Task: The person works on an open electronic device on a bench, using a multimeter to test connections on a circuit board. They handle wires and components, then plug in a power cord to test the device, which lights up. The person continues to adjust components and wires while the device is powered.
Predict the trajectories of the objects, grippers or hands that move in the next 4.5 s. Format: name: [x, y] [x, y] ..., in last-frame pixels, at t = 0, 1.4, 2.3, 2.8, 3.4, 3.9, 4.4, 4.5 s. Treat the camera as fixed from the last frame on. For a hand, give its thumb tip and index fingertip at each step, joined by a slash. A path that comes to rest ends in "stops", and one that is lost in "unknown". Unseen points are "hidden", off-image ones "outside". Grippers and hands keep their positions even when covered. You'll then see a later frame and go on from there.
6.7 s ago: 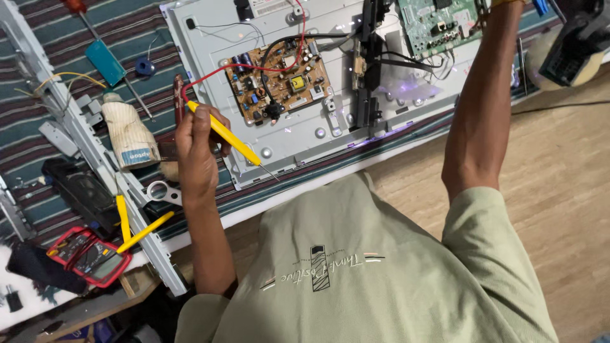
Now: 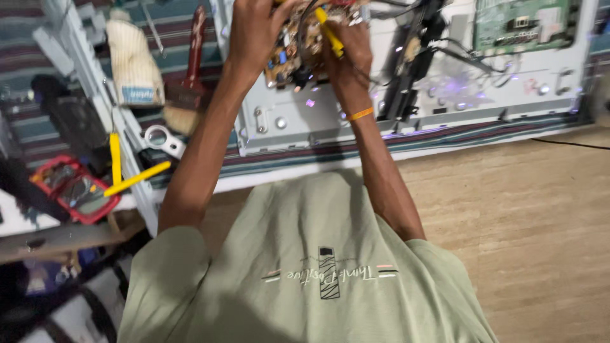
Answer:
yellow probe with red lead: [280, 2] outside outside outside outside [379, 76] [465, 114] [438, 105]
yellow probe with black lead: [330, 33] [305, 24] [303, 25] [305, 24] [408, 50] [402, 118] [484, 137] [460, 131]
left hand: [293, 3]/[285, 0] outside outside outside outside [410, 101]/[424, 53] [464, 165]/[493, 88] [465, 139]/[481, 65]
right hand: [327, 36]/[329, 24] [298, 40]/[303, 17] [293, 35]/[301, 19] [299, 40]/[303, 21] [402, 43]/[407, 19] [379, 127]/[407, 90] [451, 142]/[485, 114] [433, 137]/[472, 96]

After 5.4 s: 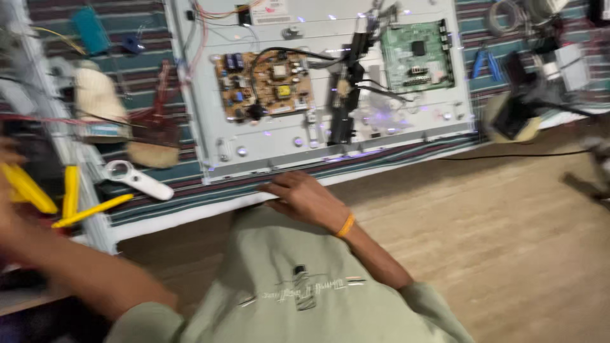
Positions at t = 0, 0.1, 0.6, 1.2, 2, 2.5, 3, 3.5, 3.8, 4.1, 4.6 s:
yellow probe with red lead: [30, 189] [34, 166] [106, 166] stops
yellow probe with black lead: [15, 191] [49, 187] hidden hidden hidden hidden hidden hidden hidden hidden hidden
left hand: [5, 145]/[2, 141] [28, 130]/[20, 129] [52, 96]/[11, 86] [211, 99]/[208, 88] [350, 207]/[345, 199] [310, 212]/[304, 223] [368, 194]/[358, 194] [340, 204]/[330, 207] [355, 184]/[347, 189] [390, 192]/[381, 197] outside
right hand: [270, 207]/[265, 188] [272, 203]/[264, 181] [282, 195]/[278, 175] [289, 200]/[292, 181] [356, 213]/[358, 205] [384, 269]/[383, 267] [392, 253]/[392, 249] [468, 193]/[470, 189] [581, 140]/[587, 136] outside unknown

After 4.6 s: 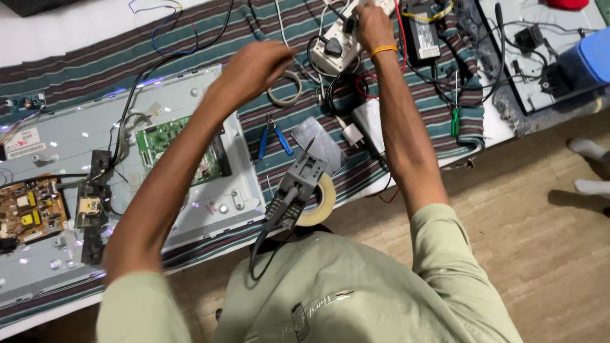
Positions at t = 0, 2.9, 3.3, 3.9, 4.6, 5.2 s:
clear bubble wrap pouch: [130, 227] [130, 227] [130, 227] [64, 289] outside outside
small blue circuit board: [26, 103] [26, 103] [26, 103] [26, 103] [26, 103] [8, 98]
left hand: [290, 67]/[294, 57] [187, 320]/[180, 311] outside [58, 289]/[70, 273] outside outside

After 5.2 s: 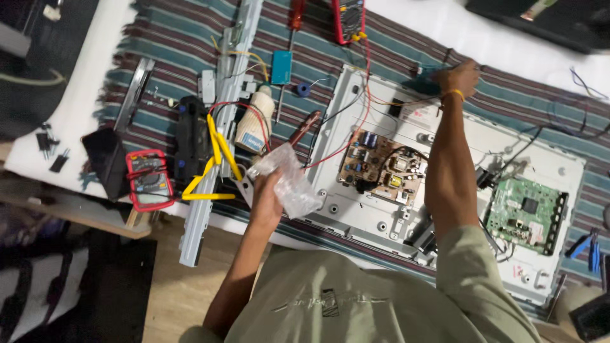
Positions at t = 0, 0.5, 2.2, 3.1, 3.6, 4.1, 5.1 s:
clear bubble wrap pouch: [289, 181] [306, 176] [185, 33] [234, 81] hidden hidden hidden
small blue circuit board: [429, 76] [308, 73] [189, 34] [232, 79] hidden hidden hidden
left hand: [280, 173]/[282, 160] [298, 166]/[304, 160] [163, 9]/[131, 9] [292, 174]/[295, 165] [332, 213]/[332, 207] [406, 254]/[406, 250] [425, 303]/[421, 302]
right hand: [437, 66]/[457, 60] [305, 48]/[309, 34] [347, 224]/[350, 210] unknown

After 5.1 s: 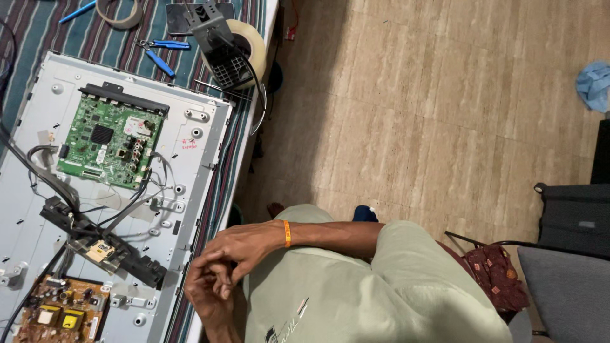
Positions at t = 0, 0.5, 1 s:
left hand: [189, 287]/[217, 254] [203, 276]/[223, 244] [201, 261]/[200, 242]
right hand: [229, 288]/[209, 270] [224, 279]/[211, 260] [212, 266]/[191, 246]

